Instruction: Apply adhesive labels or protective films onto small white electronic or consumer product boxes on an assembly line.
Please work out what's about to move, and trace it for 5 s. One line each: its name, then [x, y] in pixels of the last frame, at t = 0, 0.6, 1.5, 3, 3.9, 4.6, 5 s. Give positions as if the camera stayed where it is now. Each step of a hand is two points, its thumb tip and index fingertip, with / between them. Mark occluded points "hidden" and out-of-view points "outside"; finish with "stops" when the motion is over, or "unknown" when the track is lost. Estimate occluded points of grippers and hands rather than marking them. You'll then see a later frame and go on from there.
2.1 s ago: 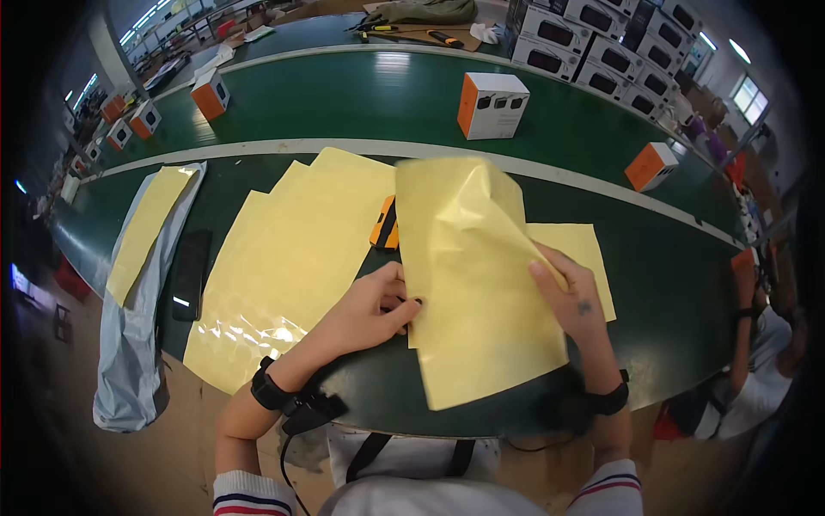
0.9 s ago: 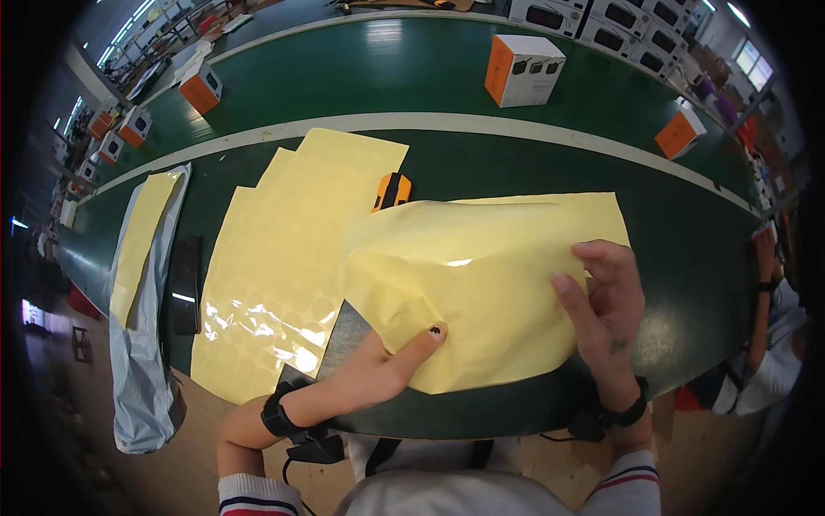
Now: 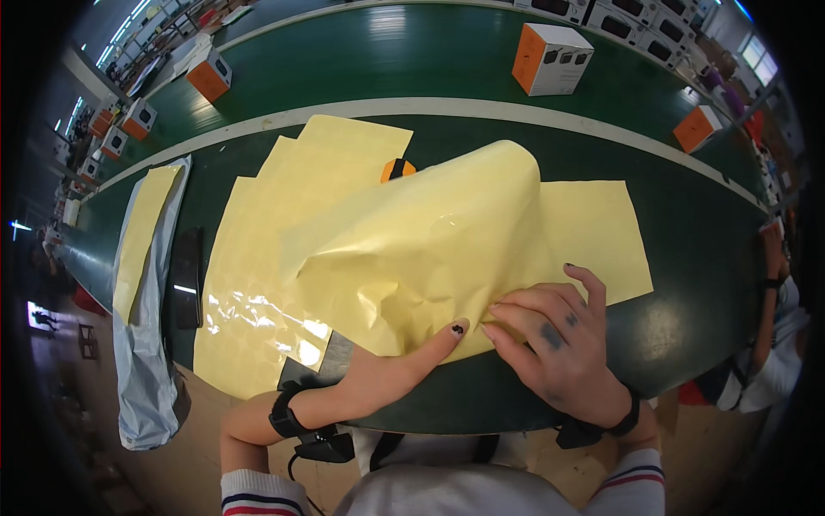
yellow sticker backing sheet: [432, 255] [391, 255] [401, 264] [387, 260] [469, 286] [499, 271] [499, 271]
white and orange product box: [209, 75] [209, 75] [209, 75] [209, 75] [209, 75] [209, 75] [276, 44]
left hand: [461, 327]/[446, 302] [453, 346]/[464, 328] [461, 342]/[455, 312] [465, 353]/[470, 323] [471, 338]/[461, 291] [257, 122]/[236, 47] [294, 60]/[263, 57]
right hand: [497, 326]/[503, 311] [482, 339]/[493, 322] [485, 337]/[497, 314] [489, 334]/[496, 317] [553, 299]/[549, 293] [574, 263]/[569, 266] [585, 248]/[578, 250]

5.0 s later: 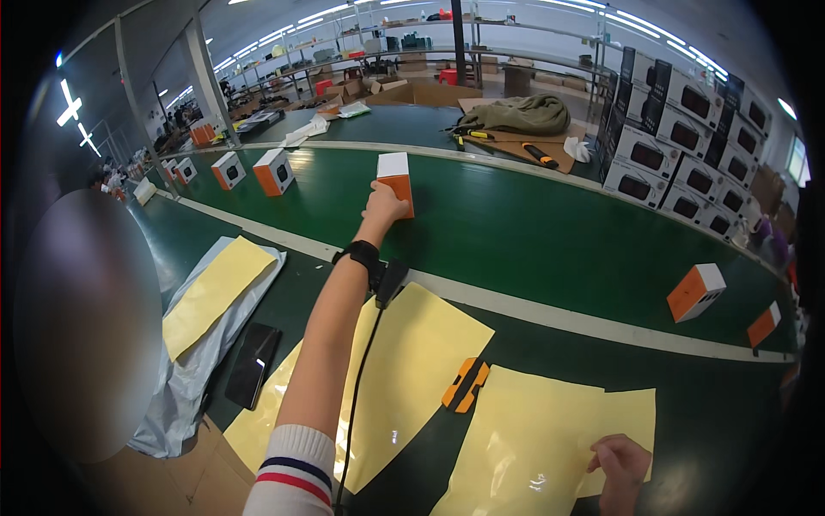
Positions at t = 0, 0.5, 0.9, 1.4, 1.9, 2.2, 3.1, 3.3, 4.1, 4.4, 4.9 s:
yellow sticker backing sheet: [528, 445] [528, 445] [528, 445] [528, 445] [528, 445] [528, 445] [528, 445] [528, 445] [528, 445] [528, 445] [517, 465]
white and orange product box: [394, 184] [430, 185] [435, 187] [519, 238] [532, 251] [535, 253] [557, 257] [560, 258] [590, 277] stops
clear round seal sticker: hidden hidden hidden [566, 328] [550, 230] [554, 240] hidden hidden hidden hidden hidden
left hand: [405, 202]/[377, 186] [424, 195]/[428, 158] [432, 197]/[445, 161] [508, 250]/[519, 217] [529, 259]/[529, 237] [536, 260]/[527, 240] [555, 265]/[548, 242] [559, 267]/[553, 243] [533, 301]/[555, 258] [467, 453]/[478, 402] [487, 472]/[487, 431]
right hand: [602, 450]/[595, 450] [607, 447]/[602, 451] [605, 444]/[602, 446] [586, 331]/[589, 327] [566, 238]/[570, 231] [570, 259]/[569, 246] [588, 275]/[583, 266] [582, 259]/[578, 251] [639, 398]/[654, 384] [572, 459]/[610, 428] [566, 455]/[590, 430]

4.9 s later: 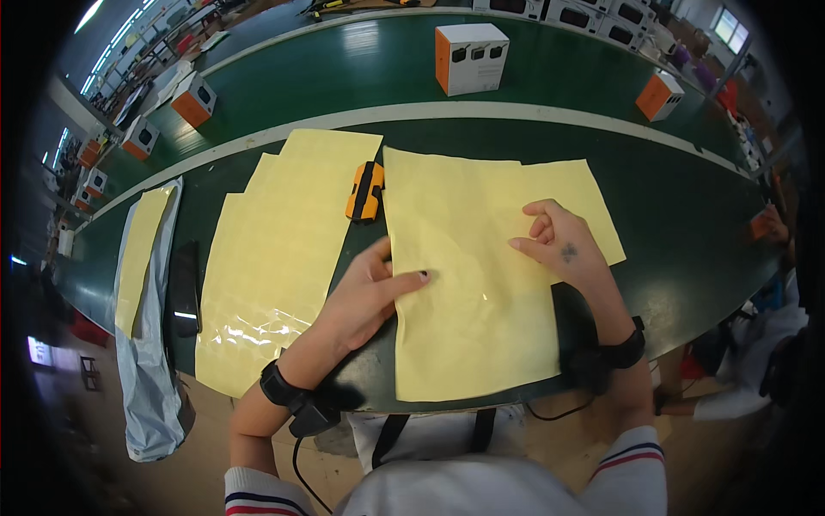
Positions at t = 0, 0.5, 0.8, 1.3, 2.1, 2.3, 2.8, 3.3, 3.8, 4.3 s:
yellow sticker backing sheet: [472, 277] [432, 246] [452, 270] [437, 227] [391, 226] [389, 226] [390, 231] [419, 246] [454, 257] [454, 257]
white and orange product box: [195, 99] [195, 99] [195, 99] [195, 99] [195, 99] [195, 99] [195, 99] [195, 99] [195, 99] [240, 79]
left hand: [425, 275]/[413, 237] [394, 258]/[403, 236] [393, 259]/[396, 244] [426, 290]/[417, 258] [434, 299]/[435, 288] [434, 299]/[436, 288] [435, 298]/[437, 285] [431, 282]/[417, 253] [370, 261]/[325, 177] [246, 76]/[208, 78]
right hand: [515, 244]/[530, 213] [511, 253]/[506, 236] [506, 259]/[500, 240] [507, 260]/[506, 236] [462, 293]/[464, 276] [461, 294]/[463, 278] [465, 290]/[467, 276] [497, 271]/[497, 260] [516, 246]/[511, 248] [531, 247]/[526, 248]

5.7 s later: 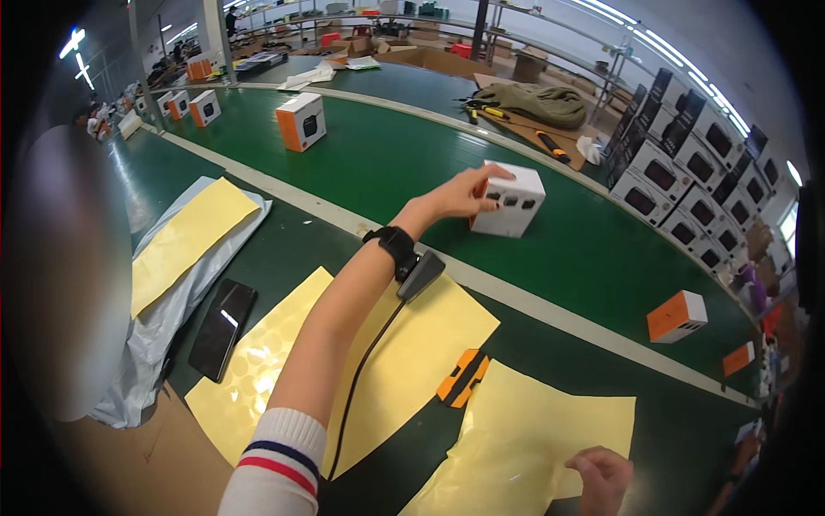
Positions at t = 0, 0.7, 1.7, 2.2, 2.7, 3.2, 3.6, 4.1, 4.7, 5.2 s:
yellow sticker backing sheet: [496, 451] [496, 451] [496, 451] [496, 451] [496, 451] [496, 451] [498, 467] [511, 457] [494, 424] [485, 427]
white and orange product box: [507, 200] [550, 247] [573, 256] [579, 262] [592, 271] [638, 344] stops
left hand: [498, 210]/[512, 179] [532, 258]/[550, 231] [553, 268]/[572, 241] [565, 273]/[585, 243] [549, 272]/[585, 245] [461, 454]/[435, 427] [477, 446]/[468, 426] [506, 488]/[509, 447] [498, 493]/[500, 467] [501, 495]/[507, 475]
right hand: [584, 459]/[581, 461] [584, 247]/[589, 243] [579, 300]/[577, 294] [586, 263]/[590, 257] [651, 368]/[650, 366] [574, 452]/[584, 433] [569, 456]/[586, 428] [571, 472]/[587, 442] [529, 490]/[547, 488] [526, 490]/[542, 489]

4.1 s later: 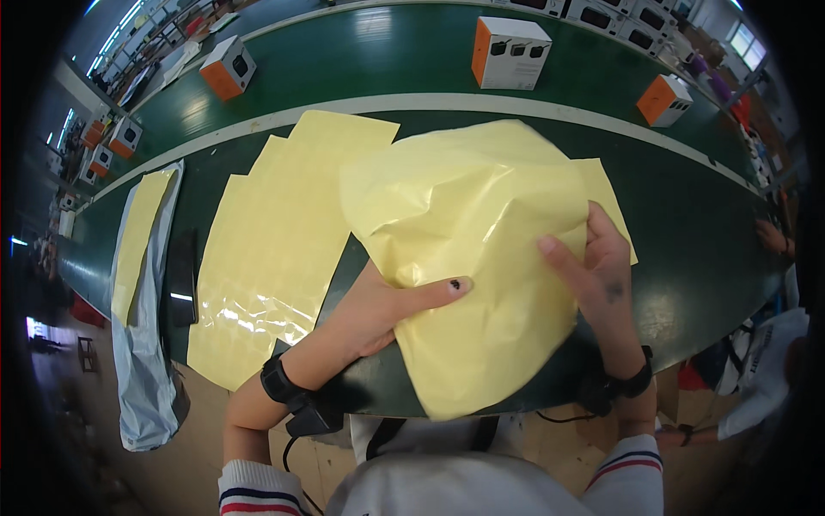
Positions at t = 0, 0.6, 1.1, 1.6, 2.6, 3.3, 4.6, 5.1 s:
yellow sticker backing sheet: [470, 252] [420, 213] [411, 219] [422, 209] [444, 210] [450, 218] [410, 17] [426, 13]
left hand: [460, 277]/[454, 235] [460, 290]/[451, 259] [464, 291]/[458, 263] [461, 277]/[450, 249] [449, 268]/[449, 245] [460, 273]/[460, 250] [430, 33]/[434, 40] [434, 55]/[426, 47]
right hand: [544, 240]/[547, 200] [499, 277]/[511, 260] [495, 278]/[504, 263] [506, 272]/[511, 259] [493, 267]/[508, 250] [516, 257]/[523, 249] [581, 230]/[582, 227] [581, 226]/[582, 225]

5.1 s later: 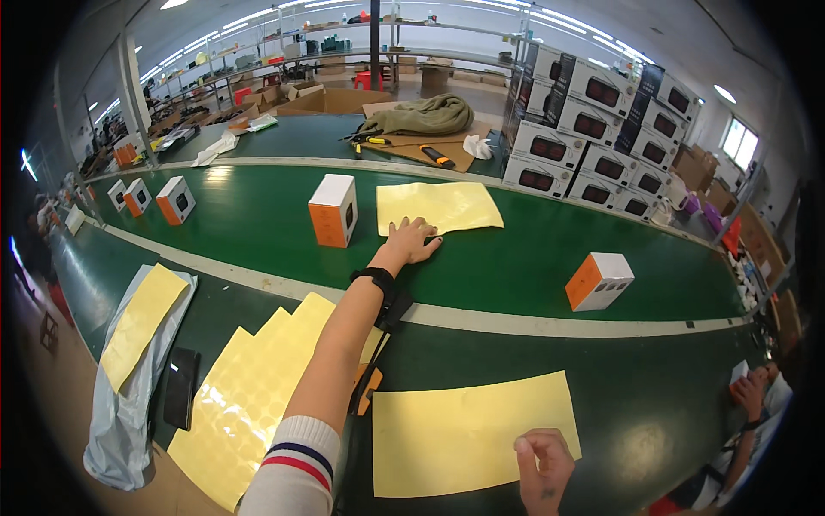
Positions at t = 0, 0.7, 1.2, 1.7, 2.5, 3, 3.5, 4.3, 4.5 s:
white and orange product box: [333, 210] [369, 210] [378, 224] [403, 242] [413, 250] [428, 253] [443, 254] [491, 286] [491, 286]
clear round seal sticker: hidden hidden hidden [410, 264] [429, 243] hidden hidden hidden hidden
left hand: [439, 243]/[434, 229] [390, 228]/[357, 201] [375, 238]/[375, 199] [406, 254]/[410, 229] [420, 256]/[415, 241] [433, 260]/[428, 243] [444, 261]/[441, 243] [408, 292]/[422, 266] [321, 285]/[328, 261]
right hand: [523, 444]/[525, 442] [518, 439]/[517, 443] [493, 457]/[491, 459] [424, 252]/[427, 269] [448, 255]/[442, 247] [465, 268]/[454, 258] [458, 257]/[459, 248] [564, 493]/[570, 490] outside/[516, 503]

